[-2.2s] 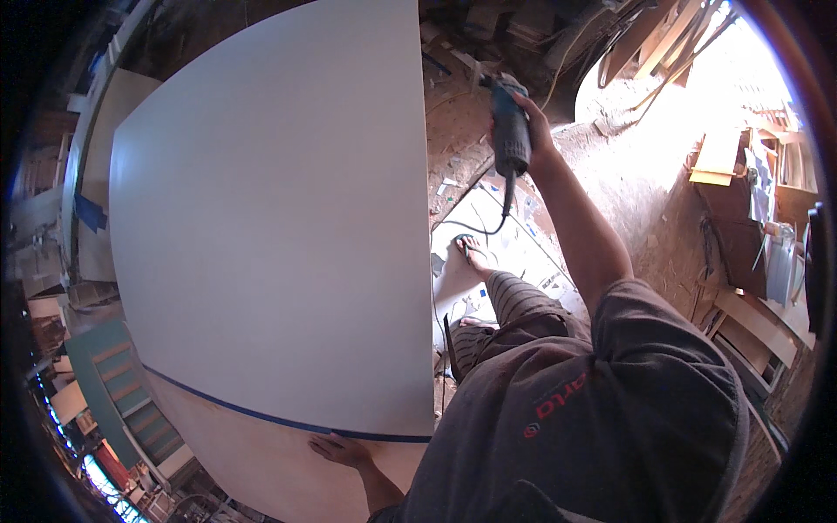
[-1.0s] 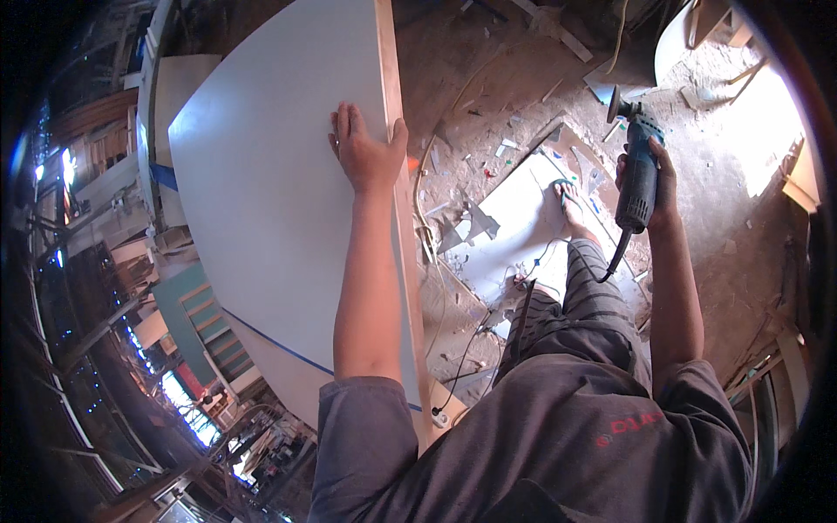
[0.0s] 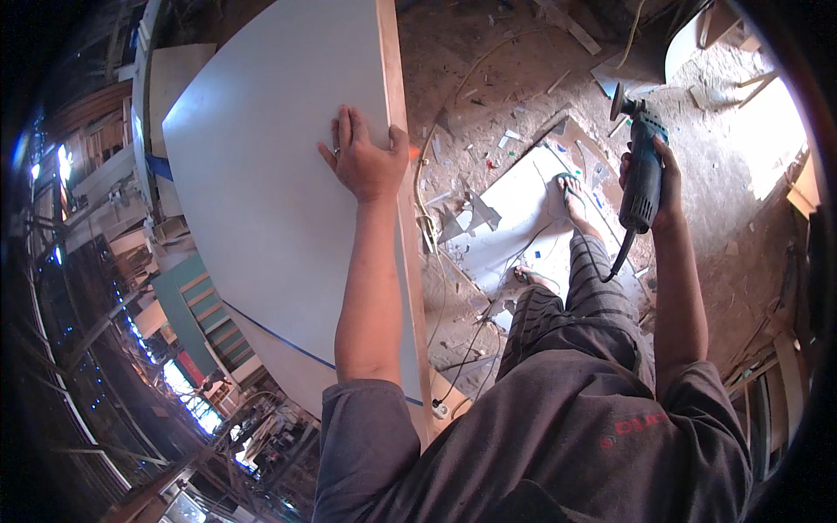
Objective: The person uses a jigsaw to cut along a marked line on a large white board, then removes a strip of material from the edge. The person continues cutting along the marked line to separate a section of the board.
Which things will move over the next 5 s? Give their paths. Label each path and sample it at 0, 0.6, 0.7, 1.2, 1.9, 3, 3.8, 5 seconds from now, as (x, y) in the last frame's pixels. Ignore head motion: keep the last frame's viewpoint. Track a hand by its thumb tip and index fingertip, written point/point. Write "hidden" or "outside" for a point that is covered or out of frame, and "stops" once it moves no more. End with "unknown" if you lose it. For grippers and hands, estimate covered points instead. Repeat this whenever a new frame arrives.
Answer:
teal and black corded angle grinder: (642, 165) (633, 167) (625, 166) (622, 229) (642, 293) (703, 151) (648, 136) (668, 132)
left hand: (391, 131)/(353, 110) (547, 253)/(527, 230) (569, 267)/(551, 244) (584, 323)/(574, 294) (649, 338)/(644, 310) (628, 290)/(595, 282) (605, 289)/(577, 278) (613, 278)/(588, 267)
right hand: (655, 137)/(632, 143) (637, 142)/(618, 147) (632, 141)/(609, 148) (659, 193)/(604, 200) (636, 295)/(626, 274) (694, 138)/(693, 145) (653, 181)/(659, 179) (676, 183)/(682, 171)

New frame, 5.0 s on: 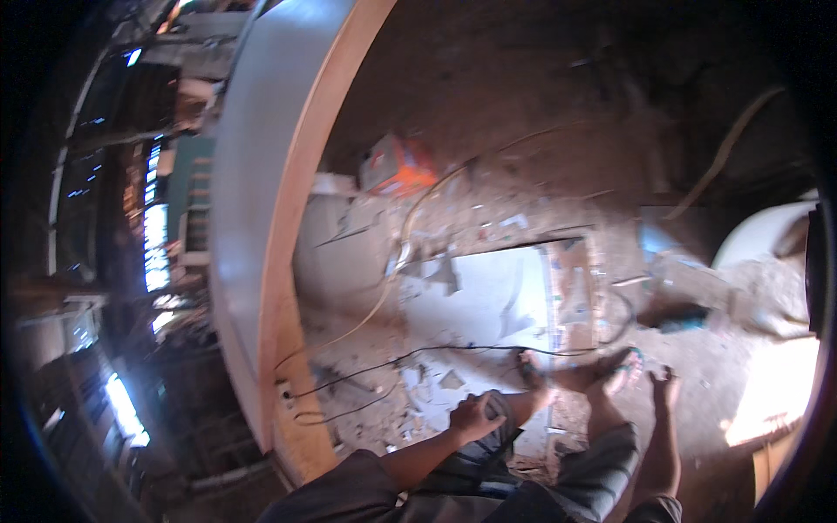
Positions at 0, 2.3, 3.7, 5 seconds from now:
left hand: (503, 419)/(489, 391) (415, 369)/(441, 369) (308, 180)/(354, 179) (315, 158)/(361, 156)

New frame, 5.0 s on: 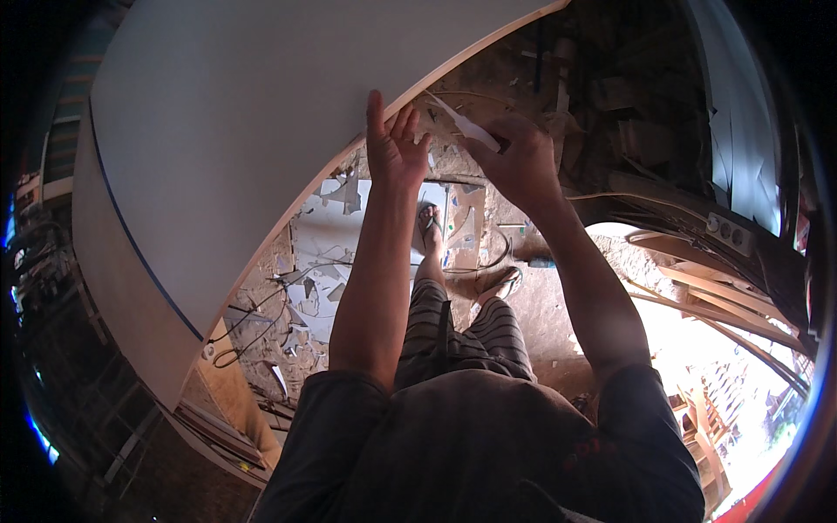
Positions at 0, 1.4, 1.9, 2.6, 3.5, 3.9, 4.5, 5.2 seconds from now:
small white glue bottle with long nozzle: (477, 133) (471, 128) (477, 123) (483, 116) (491, 111) (484, 120) (475, 122) (475, 121)
left hand: (375, 97)/(393, 101) (386, 90)/(396, 89) (387, 90)/(395, 88) (391, 89)/(394, 90) (384, 90)/(392, 90) stops
right hand: (469, 142)/(480, 129) (465, 140)/(473, 122) (470, 133)/(479, 115) (478, 125)/(485, 109) (485, 121)/(494, 105) (480, 127)/(486, 113) (470, 132)/(475, 114) (470, 130)/(475, 111)

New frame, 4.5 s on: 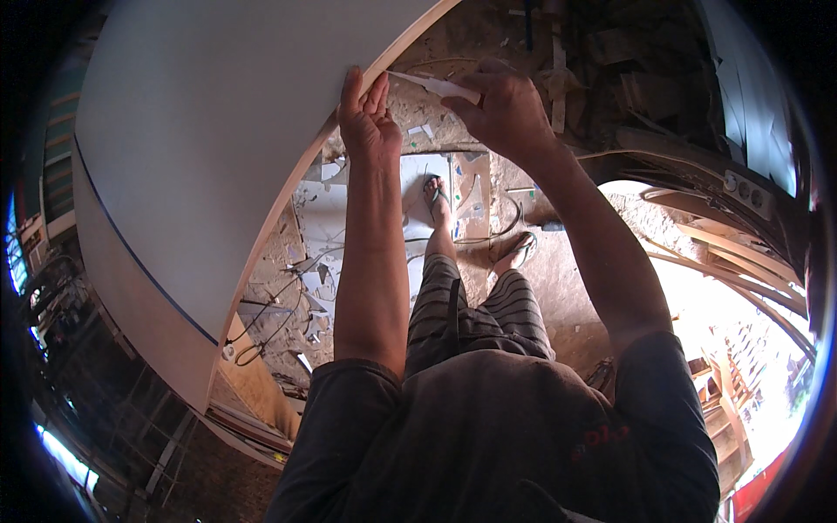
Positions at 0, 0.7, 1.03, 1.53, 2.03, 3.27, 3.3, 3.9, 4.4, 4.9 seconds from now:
small white glue bottle with long nozzle: (452, 90) (453, 89) (454, 86) (459, 80) (466, 73) (483, 63) (483, 63) (487, 64) (477, 66) (484, 61)
right hand: (449, 101)/(452, 82) (449, 99)/(451, 78) (448, 97)/(454, 80) (451, 91)/(458, 73) (458, 82)/(466, 64) (475, 74)/(480, 55) (476, 73)/(481, 55) (479, 75)/(485, 59) (472, 76)/(476, 60) (478, 73)/(484, 55)

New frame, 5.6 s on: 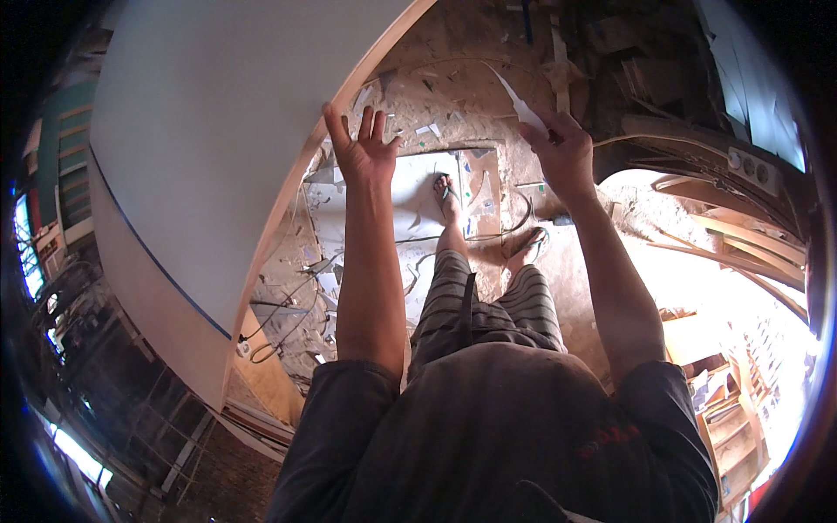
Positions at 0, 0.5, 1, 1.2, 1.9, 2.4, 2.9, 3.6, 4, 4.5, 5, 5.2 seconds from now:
small white glue bottle with long nozzle: (530, 118) (541, 109) (524, 93) (480, 81) (444, 77) (444, 77) (447, 70) (452, 68) (452, 68) (454, 61) (459, 55) (460, 52)
left hand: (325, 105)/(345, 114) (346, 57)/(371, 66) (345, 57)/(364, 63) stops
right hand: (522, 126)/(531, 115) (530, 119)/(538, 112) (515, 100)/(524, 88) (473, 93)/(480, 78) (437, 88)/(443, 71) (437, 86)/(443, 69) (439, 80)/(443, 63) (445, 75)/(449, 59) (449, 77)/(450, 60) (451, 72)/(453, 55) (454, 67)/(457, 49) (455, 63)/(458, 46)

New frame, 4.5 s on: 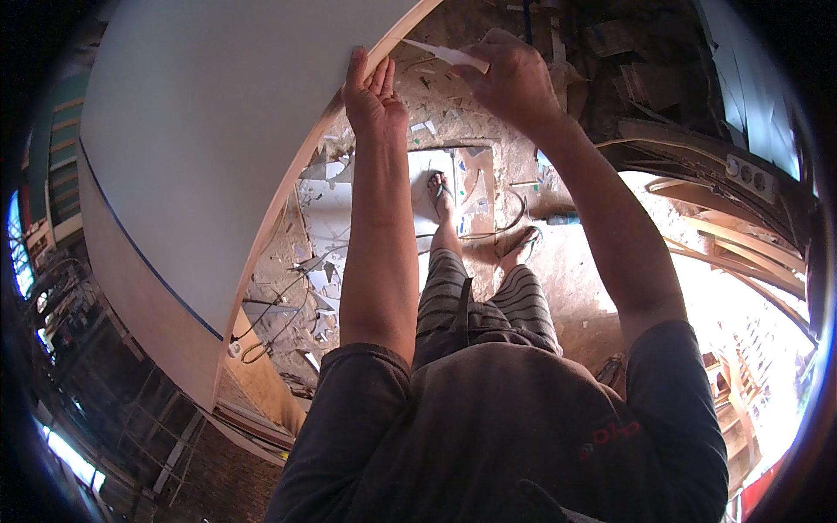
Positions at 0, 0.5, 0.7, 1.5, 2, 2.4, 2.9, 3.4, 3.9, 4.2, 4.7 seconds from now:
small white glue bottle with long nozzle: (463, 59) (468, 53) (470, 50) (480, 42) (481, 45) (459, 65) (455, 64) (460, 59) (490, 70) (579, 137) (623, 193)
left hand: (355, 53)/(366, 51) (354, 52)/(367, 52) (355, 52)/(366, 53) (353, 53)/(368, 53) (354, 53)/(367, 54) (356, 52)/(369, 57) (355, 52)/(373, 55) (355, 51)/(372, 54) (351, 52)/(369, 56) (345, 51)/(360, 57) (333, 64)/(352, 85)
right hand: (459, 69)/(462, 52) (463, 65)/(466, 47) (464, 61)/(468, 44) (473, 53)/(477, 37) (476, 55)/(481, 41) (456, 75)/(458, 58) (452, 75)/(454, 59) (456, 70)/(457, 54) (485, 80)/(491, 63) (571, 142)/(571, 138) (617, 196)/(614, 192)

